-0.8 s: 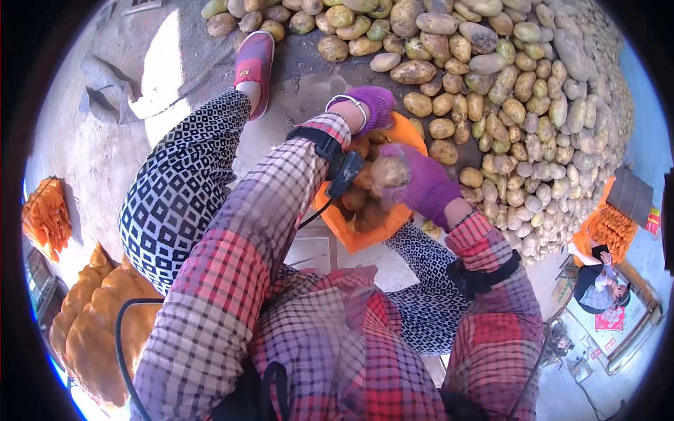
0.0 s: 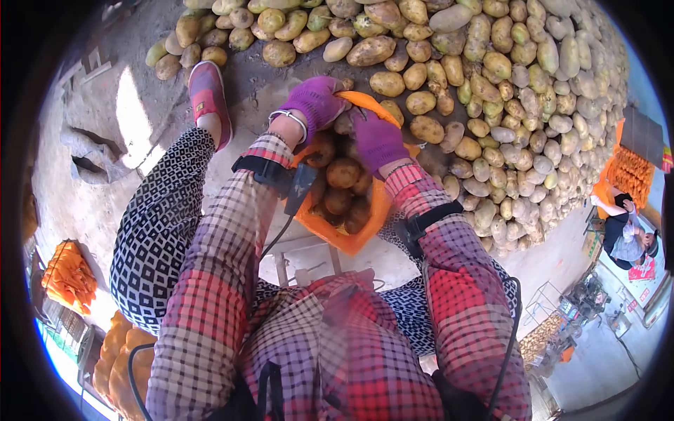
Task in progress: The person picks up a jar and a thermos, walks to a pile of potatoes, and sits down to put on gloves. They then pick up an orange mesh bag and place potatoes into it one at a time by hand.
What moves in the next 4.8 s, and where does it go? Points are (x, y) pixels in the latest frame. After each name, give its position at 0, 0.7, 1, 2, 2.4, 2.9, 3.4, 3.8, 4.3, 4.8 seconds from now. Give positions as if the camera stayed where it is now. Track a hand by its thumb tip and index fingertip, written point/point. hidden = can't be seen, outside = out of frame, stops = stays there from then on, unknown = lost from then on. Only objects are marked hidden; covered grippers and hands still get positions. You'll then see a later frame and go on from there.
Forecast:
orange mesh bag: (348, 179) (350, 177) (357, 180) (376, 178) (366, 185) (339, 177) (347, 182) (364, 176) (377, 180) (333, 192)
large oblong tan potato: (432, 160) (428, 138) (427, 129) (459, 150) (411, 166) (352, 167) (360, 161) hidden hidden hidden
left hand: (344, 103)/(340, 92) (354, 127)/(352, 96) (355, 126)/(352, 101) (354, 134)/(367, 99) (421, 198)/(410, 146) (356, 169)/(341, 159) (379, 168)/(357, 150) (357, 173)/(351, 163) (365, 154)/(359, 148) (306, 196)/(279, 183)
right hand: (358, 133)/(353, 113) (385, 132)/(389, 111) (422, 131)/(413, 113) (474, 156)/(477, 137) (443, 174)/(426, 145) (388, 155)/(383, 133) (387, 179)/(388, 158) (364, 187)/(373, 167) (380, 182)/(385, 161) (380, 162)/(403, 143)

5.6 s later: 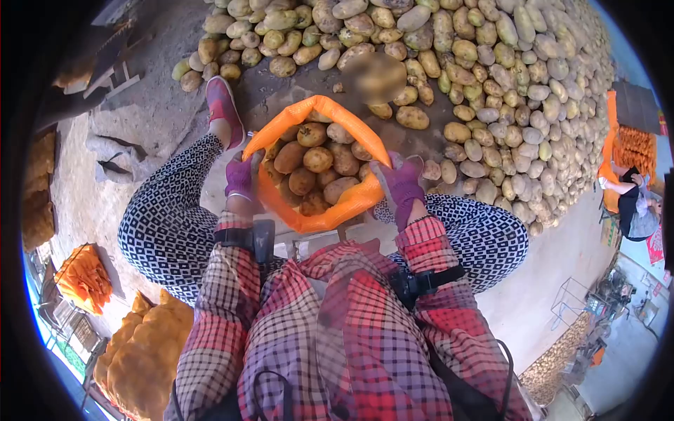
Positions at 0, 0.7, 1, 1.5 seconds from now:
orange mesh bag: (316, 166) (315, 160) (314, 161) (293, 163)
oval yellow-brown potato: (413, 118) (413, 118) (408, 107) (312, 184)
right hand: (375, 161)/(381, 153) (401, 130)/(419, 113) (388, 116)/(418, 110) (324, 187)/(310, 163)

